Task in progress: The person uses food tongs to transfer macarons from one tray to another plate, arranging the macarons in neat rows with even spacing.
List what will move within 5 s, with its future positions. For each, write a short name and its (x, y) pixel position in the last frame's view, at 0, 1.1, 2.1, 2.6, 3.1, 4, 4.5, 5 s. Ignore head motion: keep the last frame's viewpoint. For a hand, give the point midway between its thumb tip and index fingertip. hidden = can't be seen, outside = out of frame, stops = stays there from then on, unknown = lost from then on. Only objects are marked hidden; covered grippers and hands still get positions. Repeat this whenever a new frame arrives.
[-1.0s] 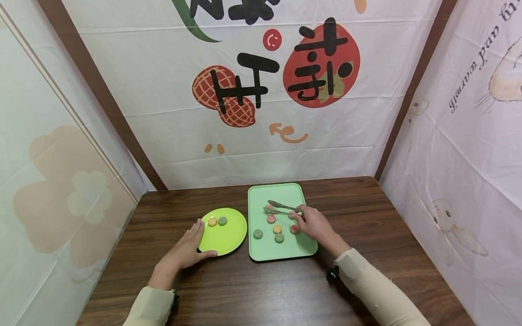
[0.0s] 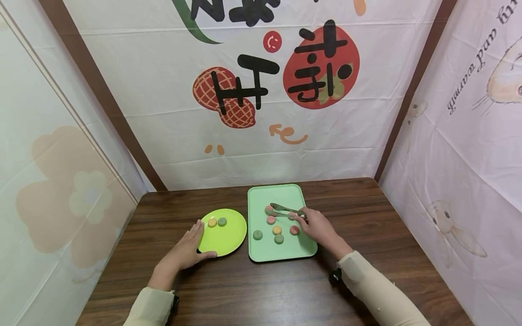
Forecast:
metal food tongs: (286, 212) (287, 211) (287, 212) (286, 211) (281, 211) (270, 214) (265, 216) (260, 218)
pink macaron: (269, 209) (269, 209) (270, 210) (268, 208) (263, 207) (251, 212) (244, 214) (239, 216)
right hand: (285, 217) (286, 218) (285, 218) (285, 217) (280, 217) (270, 220) (263, 221) (257, 222)

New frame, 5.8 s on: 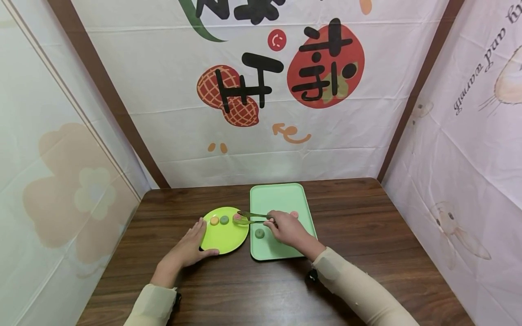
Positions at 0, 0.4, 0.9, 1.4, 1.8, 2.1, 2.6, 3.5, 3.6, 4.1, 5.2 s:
metal food tongs: (256, 219) (255, 218) (254, 219) (253, 219) (253, 219) (256, 217) (262, 215) (277, 219) (278, 220) (282, 229) (282, 232)
right hand: (255, 221) (253, 223) (251, 222) (251, 222) (252, 221) (255, 221) (262, 219) (279, 223) (280, 223) (283, 232) (281, 233)

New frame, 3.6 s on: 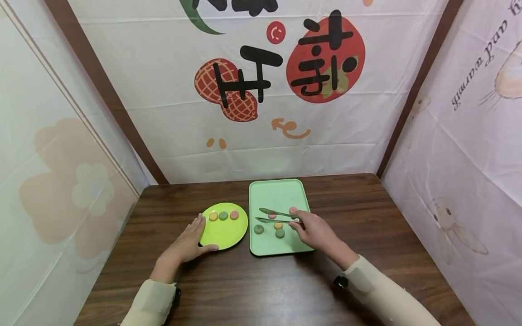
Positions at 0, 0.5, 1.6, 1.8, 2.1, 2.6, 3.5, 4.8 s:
metal food tongs: (277, 216) (280, 226) (280, 229) (280, 228) (280, 228) (280, 228) (278, 225) (266, 220)
green macaron: (259, 229) (259, 229) (259, 229) (259, 229) (259, 229) (259, 228) (258, 224) (245, 219)
right hand: (279, 220) (281, 229) (280, 229) (280, 229) (280, 229) (280, 229) (279, 228) (267, 224)

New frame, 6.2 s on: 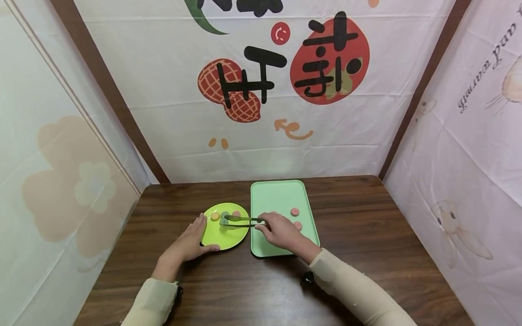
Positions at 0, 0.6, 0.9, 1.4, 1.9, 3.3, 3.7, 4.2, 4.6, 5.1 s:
metal food tongs: (245, 223) (239, 224) (238, 223) (236, 224) (234, 224) (234, 223) (234, 222) (242, 216) (253, 214) (269, 211)
green macaron: (224, 221) (218, 223) (216, 223) (214, 224) stops
right hand: (246, 225) (239, 227) (237, 226) (235, 226) (233, 226) (232, 227) (234, 223) (243, 220) (253, 218) (269, 214)

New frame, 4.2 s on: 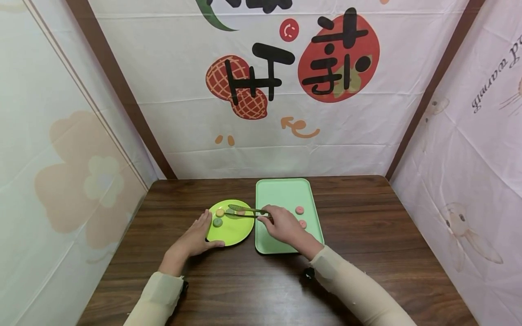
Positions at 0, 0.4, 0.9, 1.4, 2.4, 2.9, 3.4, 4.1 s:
metal food tongs: (247, 213) (257, 211) (274, 209) (285, 209) (295, 211) stops
right hand: (248, 217) (258, 215) (274, 212) (285, 214) (296, 214) stops

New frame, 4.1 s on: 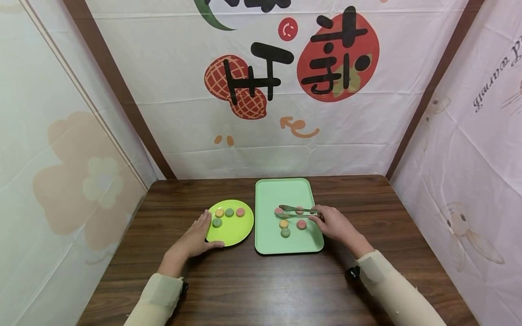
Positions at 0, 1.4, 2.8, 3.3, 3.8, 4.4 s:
metal food tongs: (298, 213) (295, 212) (287, 213) (283, 213) (279, 214) (272, 215)
pink macaron: (278, 212) (275, 210) (266, 210) (262, 210) (257, 212) (251, 214)
right hand: (299, 215) (296, 216) (286, 214) (283, 216) (279, 216) (273, 217)

